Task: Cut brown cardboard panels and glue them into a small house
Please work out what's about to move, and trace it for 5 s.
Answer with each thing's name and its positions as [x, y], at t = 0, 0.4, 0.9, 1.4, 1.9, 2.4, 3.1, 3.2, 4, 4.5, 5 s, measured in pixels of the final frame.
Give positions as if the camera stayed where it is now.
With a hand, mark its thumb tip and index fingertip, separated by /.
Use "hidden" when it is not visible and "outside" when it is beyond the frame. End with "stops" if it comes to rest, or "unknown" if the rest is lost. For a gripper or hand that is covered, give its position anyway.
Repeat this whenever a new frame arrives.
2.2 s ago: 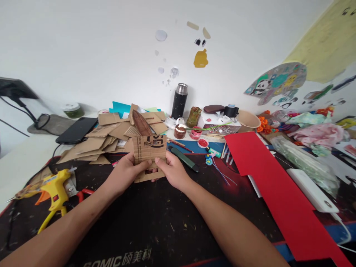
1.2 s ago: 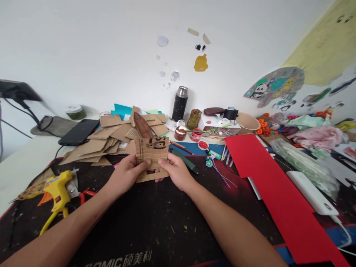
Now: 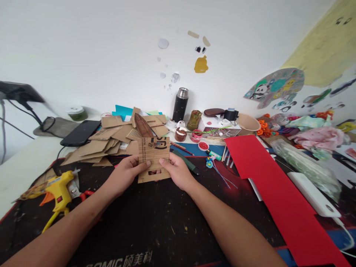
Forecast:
left hand: [154, 163]/[157, 159] [152, 162]/[156, 158] [150, 157]/[154, 155] [155, 161]/[152, 158] [158, 167]/[154, 166] [156, 163]/[154, 164] [152, 157]/[154, 161] [151, 158]/[154, 160] [152, 159]/[153, 163] [156, 167]/[153, 166] [154, 159]/[153, 165]
right hand: [158, 159]/[156, 157] [160, 157]/[158, 156] [159, 158]/[158, 161] [156, 161]/[155, 162] [153, 164]/[155, 162] [155, 162]/[155, 161] [156, 158]/[155, 161] [158, 158]/[157, 163] [159, 156]/[159, 163] [153, 164]/[154, 164] [154, 161]/[155, 163]

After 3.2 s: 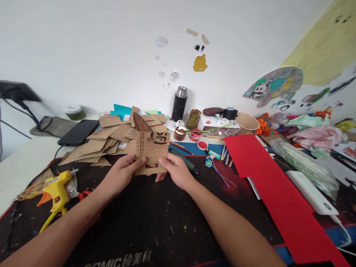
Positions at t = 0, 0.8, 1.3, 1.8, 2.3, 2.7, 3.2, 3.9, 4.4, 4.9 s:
brown cardboard panel with two window slots: [152, 153] [151, 153] [150, 157] [152, 155] [151, 156] [151, 153] [150, 155] [157, 150] [145, 156] [148, 156]
left hand: [150, 158]/[153, 159] [151, 159]/[152, 162] [155, 167]/[152, 165] [153, 159]/[152, 164] [149, 160]/[153, 165] [149, 157]/[152, 161] [147, 155]/[150, 155] [132, 148]/[146, 154] [143, 153]/[142, 148] [141, 153]/[139, 148]
right hand: [157, 158]/[156, 162] [158, 156]/[158, 163] [152, 164]/[153, 163] [153, 161]/[154, 163] [159, 157]/[158, 164] [157, 157]/[157, 164] [159, 157]/[160, 166] [165, 154]/[162, 157] [161, 161]/[155, 150] [167, 148]/[163, 151]

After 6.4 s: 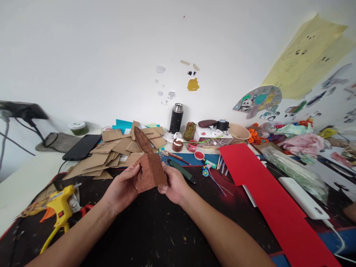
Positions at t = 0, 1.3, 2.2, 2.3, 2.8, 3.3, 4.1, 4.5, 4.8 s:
brown cardboard panel with two window slots: [150, 172] [154, 170] [156, 169] [156, 168] [157, 168] [157, 167] [154, 169] [152, 169] [151, 189]
left hand: [143, 166]/[146, 159] [143, 166]/[147, 159] [148, 170]/[146, 169] [150, 169]/[148, 170] [152, 171]/[150, 173] [150, 172]/[148, 171] [146, 165]/[146, 168] [145, 165]/[143, 169] [147, 173]/[142, 179]
right hand: [160, 160]/[158, 172] [172, 154]/[163, 165] [168, 159]/[166, 169] [168, 159]/[165, 169] [164, 162]/[166, 174] [163, 163]/[160, 170] [161, 166]/[160, 174] [161, 167]/[160, 176] [176, 152]/[164, 161]

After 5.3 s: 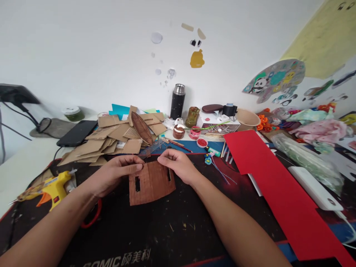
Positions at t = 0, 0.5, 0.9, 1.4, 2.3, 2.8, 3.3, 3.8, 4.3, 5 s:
brown cardboard panel with two window slots: [151, 182] [148, 186] [147, 188] [144, 190] [143, 186] [145, 181] [150, 189] [150, 188] [147, 163] [146, 157]
left hand: [144, 167]/[142, 169] [148, 169]/[144, 174] [150, 173]/[146, 176] [148, 172]/[144, 173] [146, 168]/[141, 169] [143, 163]/[141, 169] [145, 174]/[142, 180] [145, 171]/[140, 175] [133, 150]/[140, 151] [136, 162]/[139, 155]
right hand: [156, 160]/[161, 163] [149, 170]/[153, 175] [148, 170]/[153, 177] [146, 170]/[154, 177] [150, 164]/[154, 171] [157, 157]/[161, 165] [155, 160]/[161, 167] [157, 157]/[159, 164] [165, 149]/[164, 159] [168, 145]/[171, 159]

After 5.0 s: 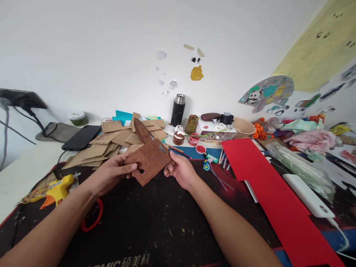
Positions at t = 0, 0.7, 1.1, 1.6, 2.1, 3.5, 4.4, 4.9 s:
brown cardboard panel with two window slots: [148, 161] [144, 170] [143, 172] [143, 168] [145, 159] [144, 166] stops
left hand: [140, 165]/[142, 158] [131, 190]/[140, 145] [130, 191]/[141, 146] [134, 181]/[141, 147] [143, 169]/[137, 141] [139, 181]/[143, 146] [142, 184]/[146, 150] [139, 180]/[148, 151]
right hand: [170, 150]/[171, 163] [164, 154]/[172, 168] [162, 157]/[170, 170] [166, 152]/[156, 167] [160, 166]/[157, 147] [145, 184]/[155, 151] [150, 181]/[157, 152] [150, 183]/[158, 149]

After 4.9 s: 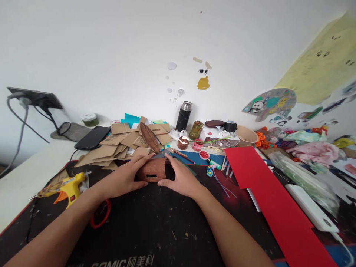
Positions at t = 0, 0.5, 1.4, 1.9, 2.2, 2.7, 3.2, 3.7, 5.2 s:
left hand: [145, 181]/[155, 154] [146, 182]/[154, 154] [148, 173]/[151, 151] [147, 170]/[148, 144] [148, 168]/[150, 160] [143, 169]/[145, 161] [148, 163]/[148, 160] [148, 165]/[148, 164] [152, 168]/[154, 168]
right hand: [156, 184]/[164, 153] [157, 184]/[162, 154] [157, 181]/[164, 149] [158, 177]/[163, 152] [156, 178]/[164, 151] [168, 161]/[164, 166] [172, 160]/[166, 162] [167, 165]/[162, 164] [167, 166]/[162, 165]

